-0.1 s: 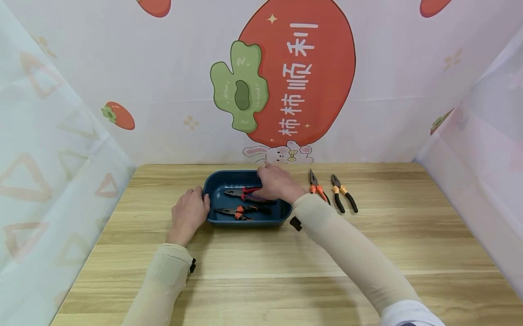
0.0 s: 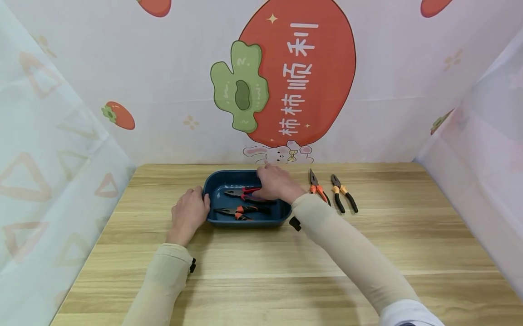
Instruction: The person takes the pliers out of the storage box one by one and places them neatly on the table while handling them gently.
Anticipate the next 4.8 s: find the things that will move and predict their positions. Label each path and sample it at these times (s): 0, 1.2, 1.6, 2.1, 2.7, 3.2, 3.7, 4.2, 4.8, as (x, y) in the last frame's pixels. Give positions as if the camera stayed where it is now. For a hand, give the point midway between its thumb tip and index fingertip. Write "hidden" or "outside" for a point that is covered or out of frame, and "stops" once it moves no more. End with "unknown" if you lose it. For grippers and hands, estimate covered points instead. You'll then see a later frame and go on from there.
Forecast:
right hand: (251, 187) (245, 197) (246, 199) (247, 200) (246, 197) (247, 198) (249, 200) (249, 200) (248, 195)

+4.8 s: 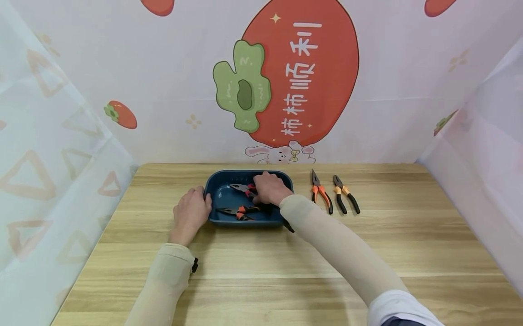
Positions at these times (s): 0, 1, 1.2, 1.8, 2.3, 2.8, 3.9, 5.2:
red and black combination pliers: (253, 190) (249, 182) (250, 181) (258, 181) (272, 180) (287, 180) (317, 181) (349, 181)
right hand: (250, 195) (245, 185) (246, 184) (255, 183) (269, 184) (284, 185) (314, 185) (347, 186)

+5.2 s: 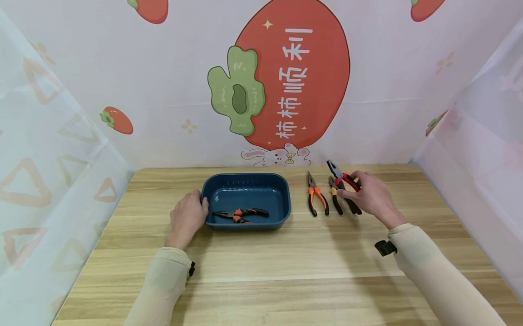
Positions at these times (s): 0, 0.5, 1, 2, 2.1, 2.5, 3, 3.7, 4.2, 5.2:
red and black combination pliers: (344, 182) (356, 183) (361, 185) stops
right hand: (342, 187) (353, 187) (357, 191) (359, 195) (358, 195) (357, 197) (356, 197) (356, 196) (356, 198) (337, 187)

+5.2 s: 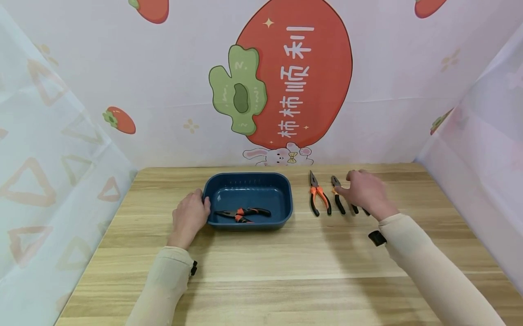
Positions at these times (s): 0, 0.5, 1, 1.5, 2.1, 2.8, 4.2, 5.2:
right hand: (339, 187) (316, 187) (294, 188) (273, 192) (254, 196) (240, 208) (245, 214) (246, 215)

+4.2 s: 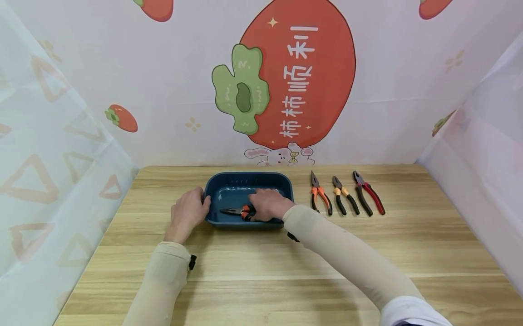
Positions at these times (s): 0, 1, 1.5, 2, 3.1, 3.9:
black and orange needle-nose pliers: (248, 213) (249, 212) (251, 206) (256, 197) (292, 185) (332, 178)
right hand: (246, 214) (247, 214) (250, 209) (256, 202) (292, 191) (331, 186)

